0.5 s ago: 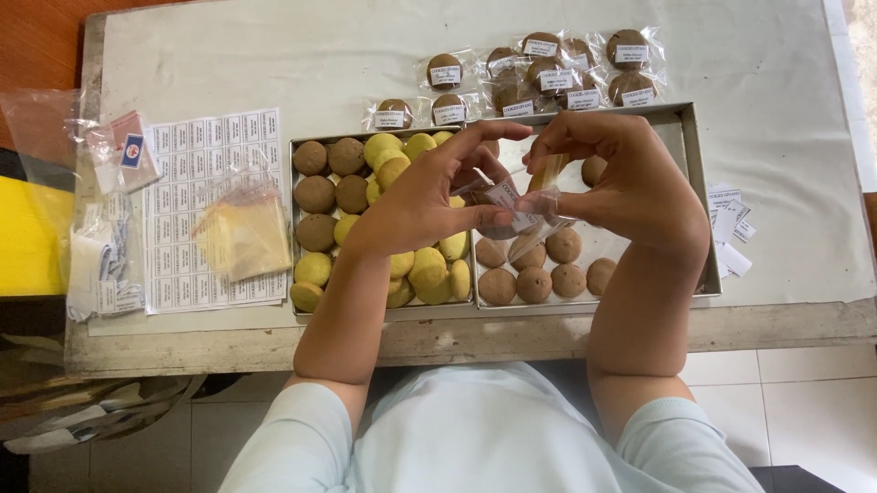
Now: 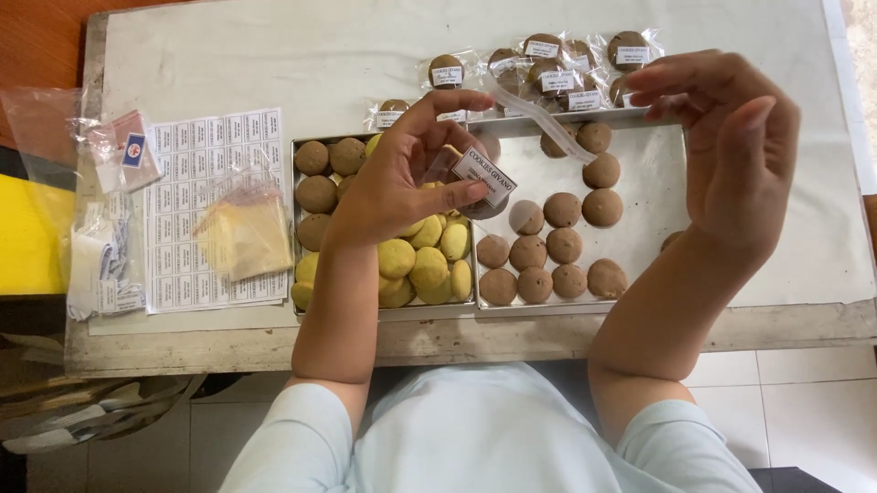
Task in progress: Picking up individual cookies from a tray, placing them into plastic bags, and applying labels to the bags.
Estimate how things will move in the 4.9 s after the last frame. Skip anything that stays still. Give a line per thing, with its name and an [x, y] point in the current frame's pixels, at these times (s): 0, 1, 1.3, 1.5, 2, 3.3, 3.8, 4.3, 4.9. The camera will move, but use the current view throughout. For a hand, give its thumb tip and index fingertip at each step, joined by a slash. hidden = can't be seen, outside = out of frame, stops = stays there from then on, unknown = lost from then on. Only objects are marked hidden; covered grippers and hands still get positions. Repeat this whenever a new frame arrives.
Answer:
clear plastic bag with brown cookie and white label: [488, 178] [519, 191] [515, 191] [513, 190] [511, 195] [508, 206] [511, 173] [507, 133] [514, 129]
left hand: [485, 188]/[486, 110] [511, 211]/[517, 122] [507, 213]/[515, 121] [507, 211]/[516, 121] [504, 159]/[495, 163] [496, 156]/[487, 168] [478, 133]/[475, 137] [457, 112]/[452, 121] [462, 110]/[460, 117]
right hand: [760, 102]/[657, 82] [578, 198]/[527, 157] [580, 199]/[526, 172] [573, 201]/[521, 175] [534, 197]/[506, 175] [534, 215]/[495, 203] [548, 134]/[549, 132] [539, 109]/[575, 66] [552, 91]/[600, 58]

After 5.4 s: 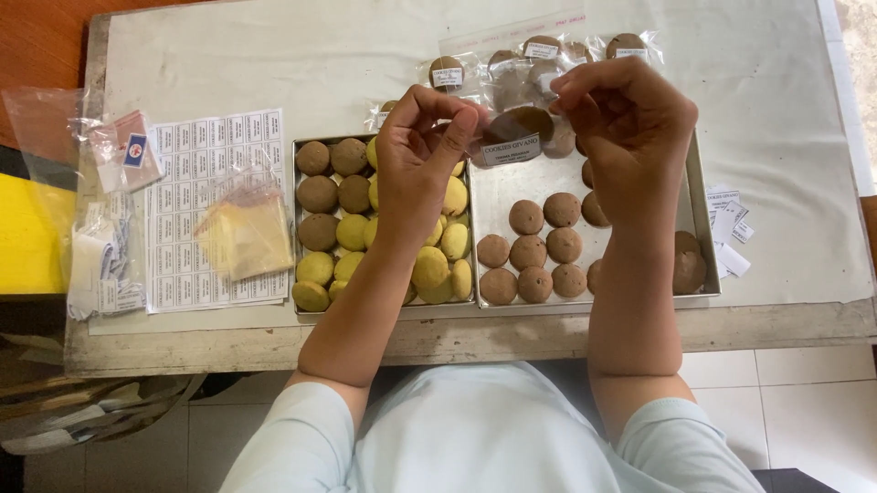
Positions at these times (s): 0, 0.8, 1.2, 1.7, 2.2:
clear plastic bag with brown cookie and white label: [515, 123] [506, 126] [506, 129] [504, 134] [505, 144]
left hand: [471, 117]/[466, 119] [470, 123]/[463, 101] [471, 126]/[460, 103] [463, 116]/[462, 125] [467, 120]/[462, 133]
right hand: [563, 98]/[566, 99] [538, 114]/[552, 93] [536, 110]/[553, 92] [537, 106]/[548, 103] [538, 114]/[556, 125]

